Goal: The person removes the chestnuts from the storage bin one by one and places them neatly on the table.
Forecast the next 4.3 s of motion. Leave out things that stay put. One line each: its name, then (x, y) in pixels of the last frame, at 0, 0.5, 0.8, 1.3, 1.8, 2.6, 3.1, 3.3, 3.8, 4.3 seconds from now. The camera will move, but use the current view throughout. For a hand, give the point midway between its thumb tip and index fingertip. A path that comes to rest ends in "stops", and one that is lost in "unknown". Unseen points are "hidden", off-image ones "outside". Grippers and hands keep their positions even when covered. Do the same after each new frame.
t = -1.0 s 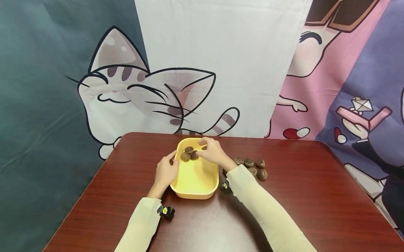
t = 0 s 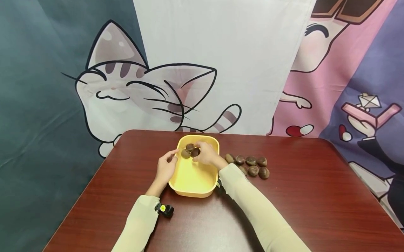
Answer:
dark brown chestnut: (196, 152) (194, 155) (193, 158) (204, 153) (238, 166) (263, 182) (260, 185) stops
right hand: (192, 153) (192, 158) (192, 160) (204, 156) (237, 168) (262, 184) (259, 188) (259, 187) (240, 166) (205, 149)

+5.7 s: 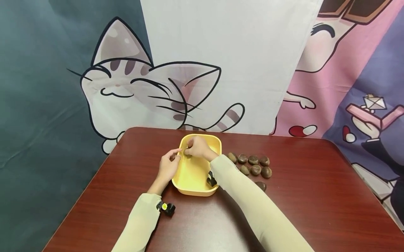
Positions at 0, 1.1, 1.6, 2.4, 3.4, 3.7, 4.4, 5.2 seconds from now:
light brown chestnut: (187, 153) (187, 151) (207, 144) (254, 165) (274, 187) stops
right hand: (185, 149) (185, 153) (204, 146) (253, 167) (273, 190) (266, 174) (209, 139) (193, 140)

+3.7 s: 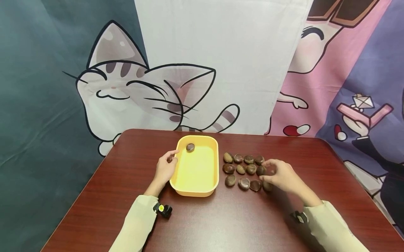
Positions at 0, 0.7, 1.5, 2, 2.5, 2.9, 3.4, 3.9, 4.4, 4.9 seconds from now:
glossy brown chestnut: (190, 148) (190, 148) (190, 148) (188, 146) (185, 149) (184, 151) (195, 149) (218, 161) (235, 184) (234, 199)
right hand: (261, 173) (205, 139) (190, 141) (187, 149) (184, 153) (184, 155) (197, 153) (219, 163) (235, 185) (234, 199)

